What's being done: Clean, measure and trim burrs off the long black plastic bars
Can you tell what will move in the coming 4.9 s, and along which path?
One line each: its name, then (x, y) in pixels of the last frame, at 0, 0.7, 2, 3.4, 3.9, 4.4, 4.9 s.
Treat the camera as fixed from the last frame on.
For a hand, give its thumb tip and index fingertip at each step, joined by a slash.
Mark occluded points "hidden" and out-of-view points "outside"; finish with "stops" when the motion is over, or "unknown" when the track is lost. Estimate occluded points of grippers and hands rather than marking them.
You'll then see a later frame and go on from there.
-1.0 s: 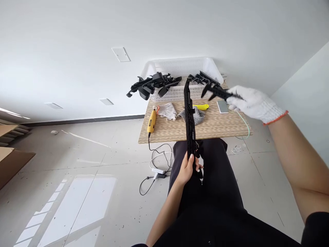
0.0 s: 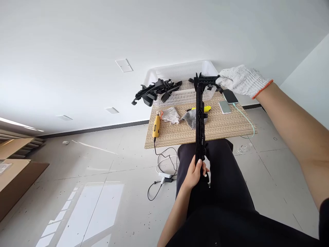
long black plastic bar: (200, 125) (200, 125) (200, 128) (199, 128) (199, 123) (187, 128) (196, 126)
black caliper: (212, 80) (212, 81) (209, 101) (210, 103) (209, 93) (211, 99) (206, 111)
left hand: (201, 159)/(204, 160) (201, 159)/(204, 160) (201, 159)/(204, 161) (208, 170)/(203, 163) (198, 153)/(201, 150) (207, 164)/(200, 158) (201, 153)/(196, 141)
right hand: (217, 81)/(220, 82) (218, 82)/(214, 74) (213, 100)/(217, 96) (218, 104)/(220, 101) (220, 91)/(223, 87) (214, 106)/(224, 97) (212, 114)/(214, 106)

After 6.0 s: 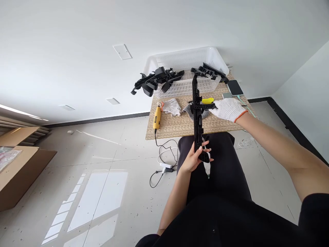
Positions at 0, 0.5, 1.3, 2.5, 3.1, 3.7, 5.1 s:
long black plastic bar: (197, 119) (197, 118) (196, 112) (195, 111) (193, 109) stops
black caliper: (207, 106) (207, 107) (205, 110) (207, 109) (205, 125) stops
left hand: (202, 147)/(204, 141) (207, 154)/(204, 140) (205, 150)/(204, 139) stops
right hand: (209, 109)/(216, 106) (208, 110)/(215, 104) (213, 111)/(213, 105) (213, 113)/(216, 101) (211, 125)/(210, 117) (210, 127)/(214, 123) (210, 128)/(215, 125)

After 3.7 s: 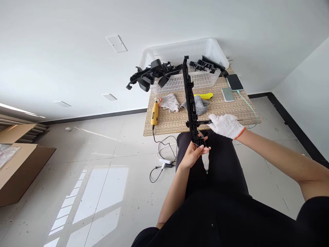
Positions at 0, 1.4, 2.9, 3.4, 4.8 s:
long black plastic bar: (191, 104) (190, 104) (192, 93) (192, 93) hidden
black caliper: (204, 123) (204, 124) (203, 119) (205, 119) (221, 98)
left hand: (204, 145)/(200, 132) (204, 145)/(202, 134) (204, 131)/(205, 129) (203, 131)/(205, 129) unknown
right hand: (209, 123)/(212, 118) (209, 124)/(214, 121) (211, 119)/(211, 112) (211, 119)/(215, 118) unknown

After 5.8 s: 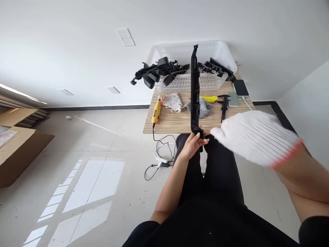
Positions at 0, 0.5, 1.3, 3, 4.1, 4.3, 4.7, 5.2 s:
long black plastic bar: (195, 95) (195, 82) (193, 71) (180, 74) (187, 75) (188, 75) (189, 74) (190, 79)
yellow utility knife: (209, 99) (209, 99) (206, 98) hidden (213, 116) (212, 118) (212, 119) (214, 115)
left hand: (201, 133)/(202, 127) (207, 113)/(204, 105) (205, 103)/(203, 99) (201, 107)/(181, 98) (182, 102)/(183, 97) stops
right hand: (222, 127)/(223, 127) (219, 109)/(220, 103) (210, 103)/(208, 95) unknown

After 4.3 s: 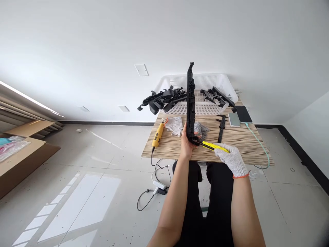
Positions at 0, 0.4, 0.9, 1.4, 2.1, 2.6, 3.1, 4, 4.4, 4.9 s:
left hand: (183, 130)/(186, 123) (185, 130)/(186, 123) (185, 130)/(187, 124) (186, 129)/(188, 124) (187, 130)/(189, 125) (187, 129)/(190, 125) (186, 130)/(191, 124) (185, 130)/(193, 127) (193, 131)/(200, 132) (195, 132)/(200, 132)

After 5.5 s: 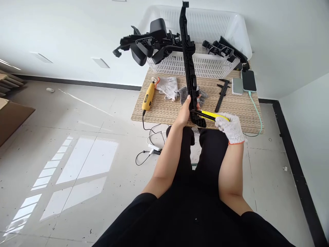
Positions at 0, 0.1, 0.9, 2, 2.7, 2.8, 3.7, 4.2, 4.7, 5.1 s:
long black plastic bar: (189, 69) (189, 68) (191, 68) (195, 70) stops

